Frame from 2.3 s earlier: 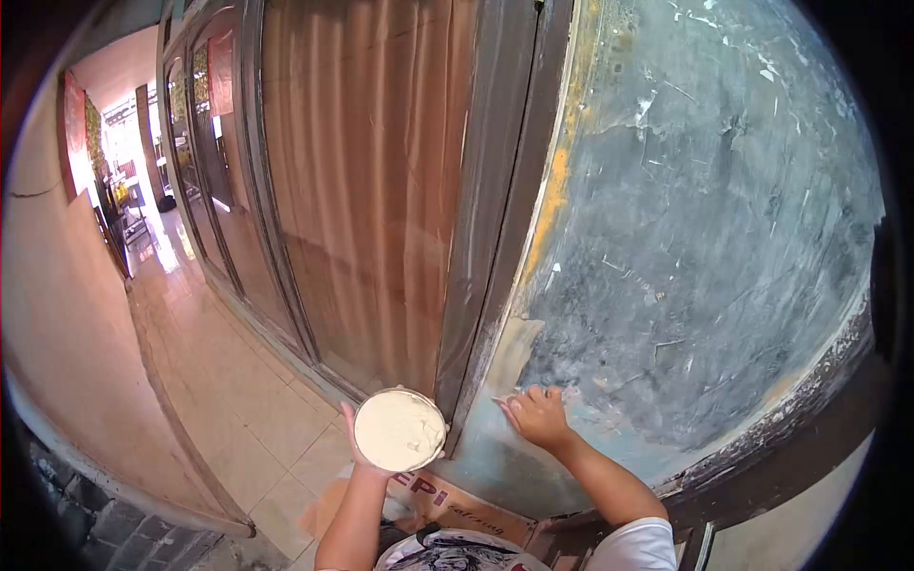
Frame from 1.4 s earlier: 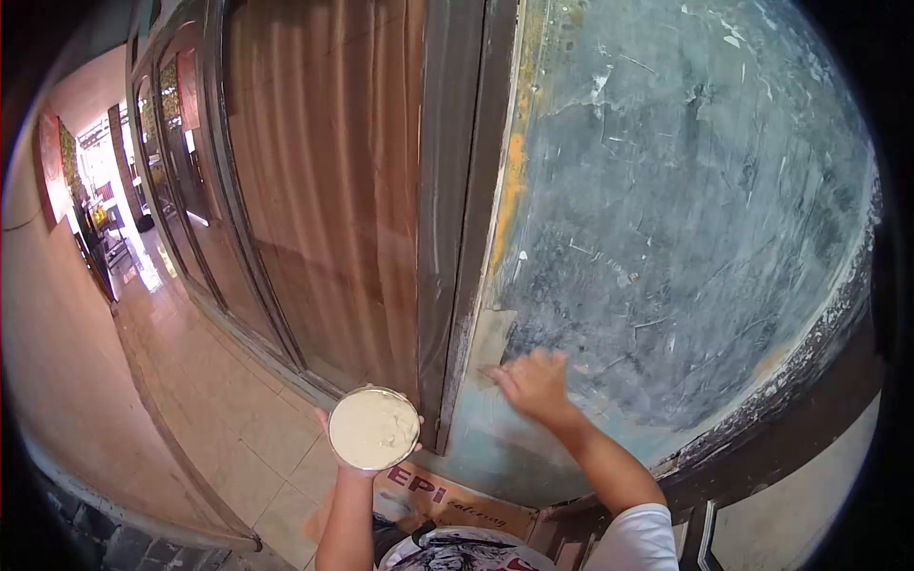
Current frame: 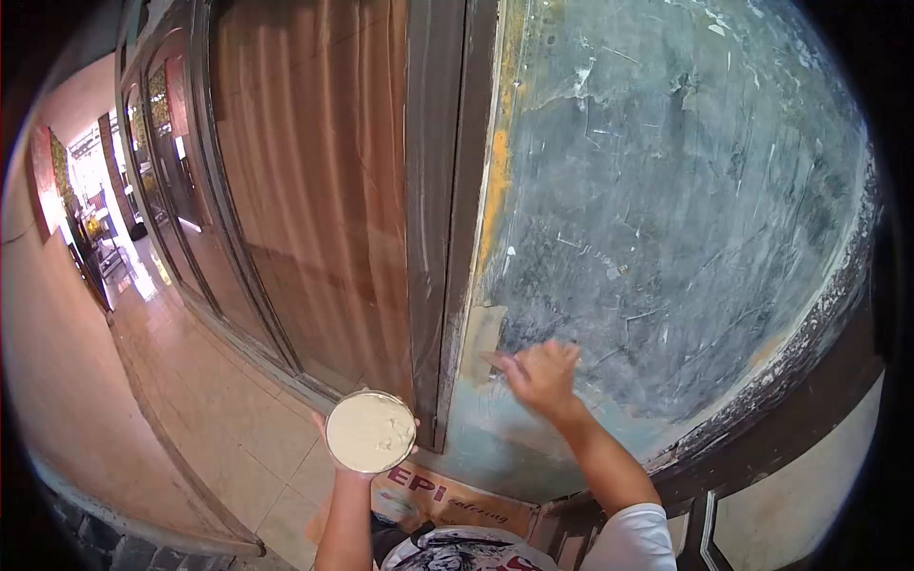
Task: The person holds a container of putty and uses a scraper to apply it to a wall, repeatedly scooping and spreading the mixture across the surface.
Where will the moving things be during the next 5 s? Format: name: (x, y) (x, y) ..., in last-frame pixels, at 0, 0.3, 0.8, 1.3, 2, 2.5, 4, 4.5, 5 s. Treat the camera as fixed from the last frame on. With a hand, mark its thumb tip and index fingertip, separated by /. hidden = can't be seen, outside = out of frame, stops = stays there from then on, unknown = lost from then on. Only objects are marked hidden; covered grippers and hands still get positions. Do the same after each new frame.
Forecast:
round tub of cream putty: (371, 431) (370, 429) (374, 426) (416, 388) (436, 378) (440, 381) (410, 402) (379, 403) (378, 406)
red plastic scraper: (501, 363) (520, 325) (542, 290) (514, 336) (523, 354) (522, 364) (527, 309) (501, 297) (494, 315)
left hand: (311, 409)/(369, 388) (312, 407)/(369, 385) (312, 404)/(372, 379) (342, 362)/(418, 336) (365, 351)/(430, 335) (372, 353)/(438, 339) (339, 377)/(410, 351) (312, 383)/(380, 354) unknown
right hand: (507, 361)/(520, 365) (526, 320)/(537, 321) (549, 284)/(564, 287) (528, 375)/(521, 370) (542, 403)/(534, 390) (535, 419)/(532, 403) (539, 308)/(546, 294) (509, 291)/(515, 281) (496, 314)/(500, 306)

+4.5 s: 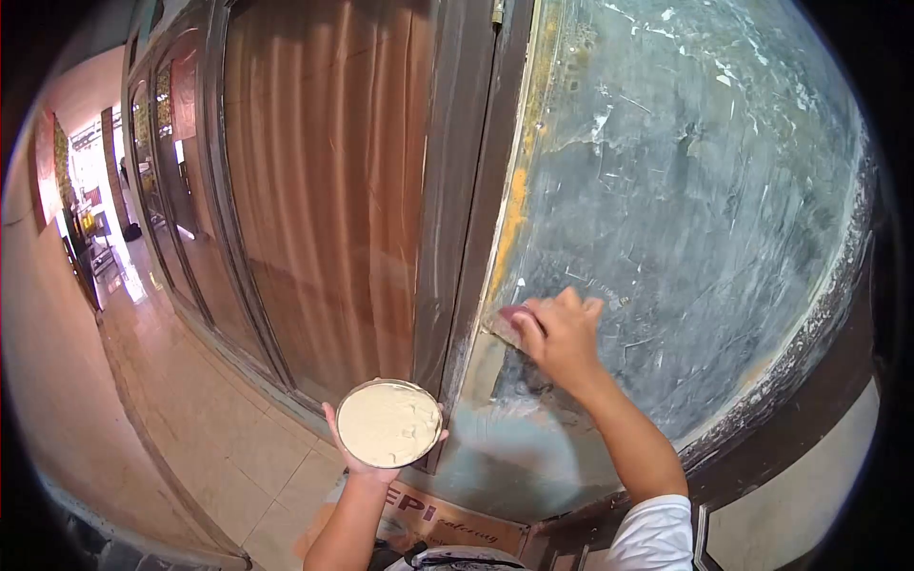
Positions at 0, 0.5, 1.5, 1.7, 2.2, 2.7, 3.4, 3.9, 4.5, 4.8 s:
round tub of cream putty: (388, 424) (387, 426) (384, 431) (386, 433) (383, 436) (382, 435) (379, 429) (372, 430) stops
red plastic scraper: (511, 325) (502, 341) (529, 297) (507, 341) (489, 371) (484, 383) (583, 259) (554, 283) (495, 364) (561, 280)
right hand: (519, 319)/(525, 310) (504, 341)/(508, 333) (540, 293)/(548, 289) (508, 339)/(514, 337) (496, 362)/(501, 360) (484, 376)/(492, 371) (581, 255)/(592, 255) (563, 275)/(574, 272) (491, 360)/(500, 360) (563, 274)/(577, 275)

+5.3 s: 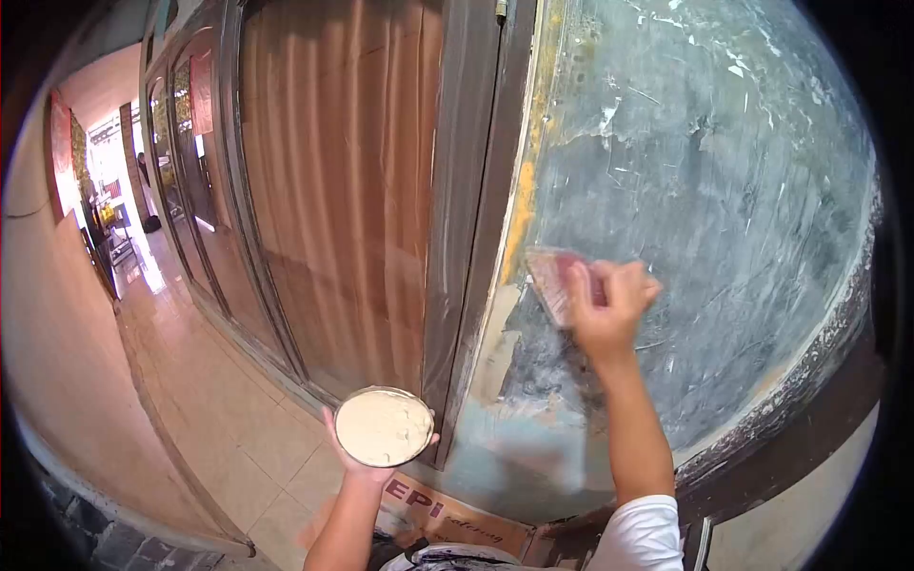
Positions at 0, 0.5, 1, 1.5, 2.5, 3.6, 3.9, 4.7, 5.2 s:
round tub of cream putty: (383, 427) (385, 428) (380, 430) (380, 429) (424, 441) (439, 453) (480, 460) (515, 462) (429, 451)
red plastic scraper: (561, 283) (546, 299) (530, 318) (515, 352) (507, 431) (553, 469) (589, 465) (604, 446) (541, 434)
left hand: (322, 406)/(385, 384) (325, 409)/(384, 387) (319, 410)/(380, 387) (320, 408)/(380, 386) (368, 404)/(436, 397) (370, 407)/(453, 412) (410, 408)/(495, 407) (446, 419)/(526, 411) (367, 416)/(434, 407)
right hand: (566, 276)/(579, 277) (552, 289)/(566, 297) (536, 309)/(550, 314) (519, 347)/(531, 351) (506, 405)/(499, 410) (561, 501)/(546, 491) (606, 503)/(585, 496) (620, 476)/(603, 472) (557, 445)/(555, 434)

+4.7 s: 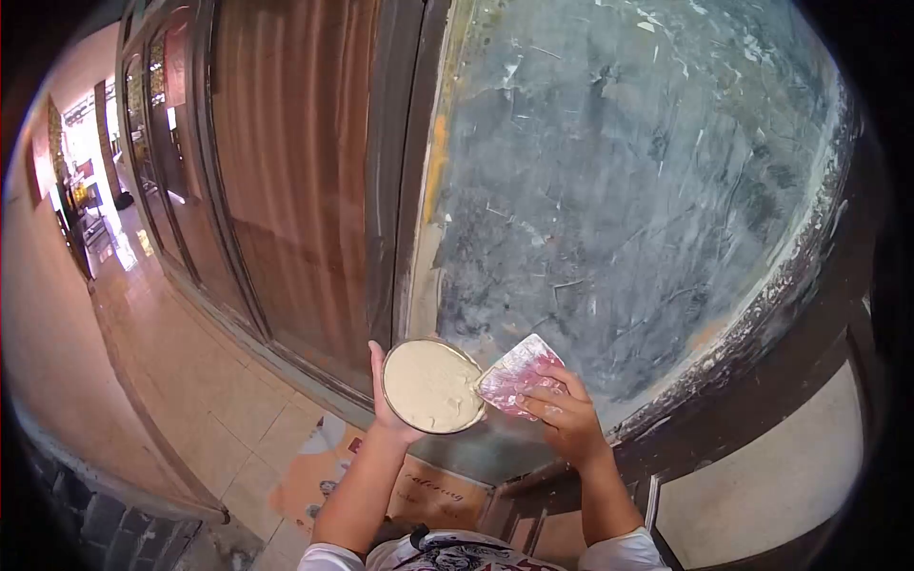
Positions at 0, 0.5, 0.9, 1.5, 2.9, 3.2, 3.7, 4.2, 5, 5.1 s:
round tub of cream putty: (433, 385) (361, 379) (305, 366) (296, 362) (288, 366) (289, 365) (293, 364) (277, 372) stops
red plastic scraper: (521, 377) (461, 363) (438, 331) (445, 311) (432, 332) (433, 332) (435, 332) (429, 314) (423, 340) (429, 307)
left hand: (370, 341)/(442, 336) (307, 346)/(365, 337) (253, 345)/(301, 325) (247, 344)/(290, 322) (240, 347)/(281, 325) (240, 349)/(285, 326) (243, 347)/(288, 324) (228, 357)/(272, 332) (227, 362)/(275, 341) (223, 359)/(267, 337)
right hand: (540, 410)/(519, 402) (476, 374)/(474, 363) (451, 333)/(454, 326) (454, 313)/(458, 305) (446, 336)/(448, 330) (444, 331)/(444, 325) (441, 338)/(441, 331) (436, 316)/(436, 311) (433, 335)/(434, 331) (436, 314)/(437, 309)

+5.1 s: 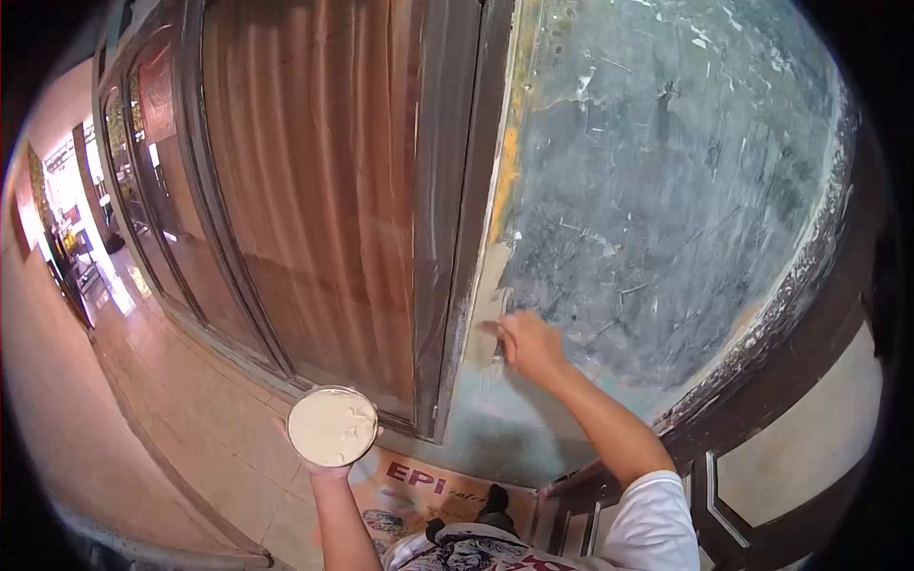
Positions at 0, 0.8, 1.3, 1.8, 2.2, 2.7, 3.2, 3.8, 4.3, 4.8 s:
round tub of cream putty: (333, 427) (325, 429) (324, 427) (327, 428) (336, 425) (342, 422) (340, 415) (338, 421) (393, 393) (421, 377)
red plastic scraper: (494, 328) (485, 352) (490, 352) (502, 345) (541, 289) (531, 296) (527, 295) (491, 362) (531, 248) (507, 332)
left hand: (271, 418)/(320, 385) (266, 420)/(313, 386) (264, 423)/(306, 387) (269, 419)/(313, 386) (278, 415)/(323, 384) (283, 410)/(331, 378) (280, 402)/(329, 369) (280, 408)/(329, 377) (322, 381)/(397, 354) (339, 354)/(427, 326)
right hand: (503, 335)/(502, 329) (496, 355)/(496, 345) (503, 355)/(504, 347) (518, 349)/(516, 341) (552, 296)/(556, 286) (541, 306)/(545, 297) (539, 304)/(536, 290) (501, 367)/(500, 362) (574, 263)/(560, 247) (530, 369)/(506, 356)

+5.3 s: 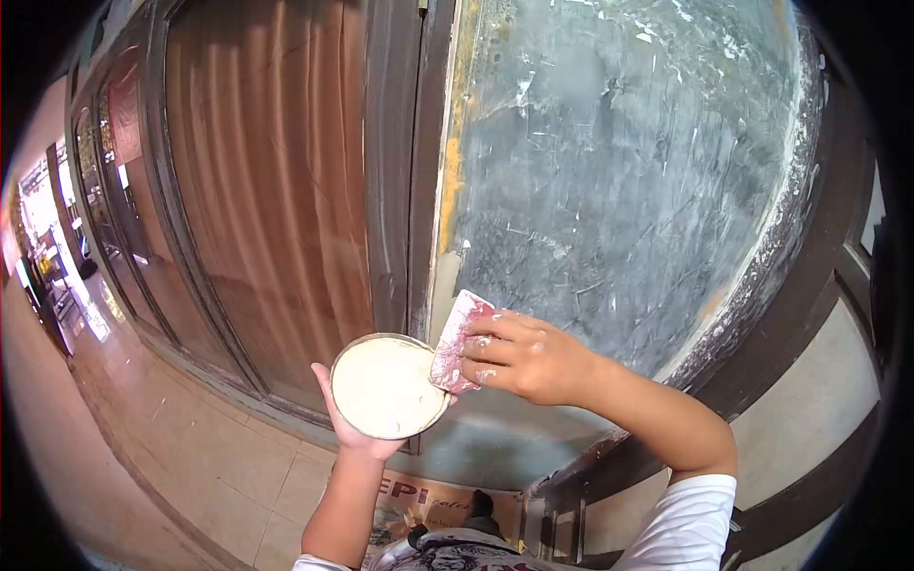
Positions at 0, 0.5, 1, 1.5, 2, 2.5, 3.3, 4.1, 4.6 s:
round tub of cream putty: (390, 387) (405, 387) (408, 388) (411, 389) (369, 399) (366, 403) (363, 405) (356, 414) (351, 415)
red plastic scraper: (464, 343) (473, 344) (478, 347) (488, 300) (483, 282) (487, 276) (507, 233) (474, 309) (478, 283)
right hand: (488, 378)/(466, 366) (498, 379)/(475, 365) (505, 377)/(481, 364) (520, 310)/(507, 291) (492, 273)/(492, 260) (493, 268)/(493, 257) (520, 223)/(521, 208) (479, 308)/(478, 298) (488, 281)/(489, 271)

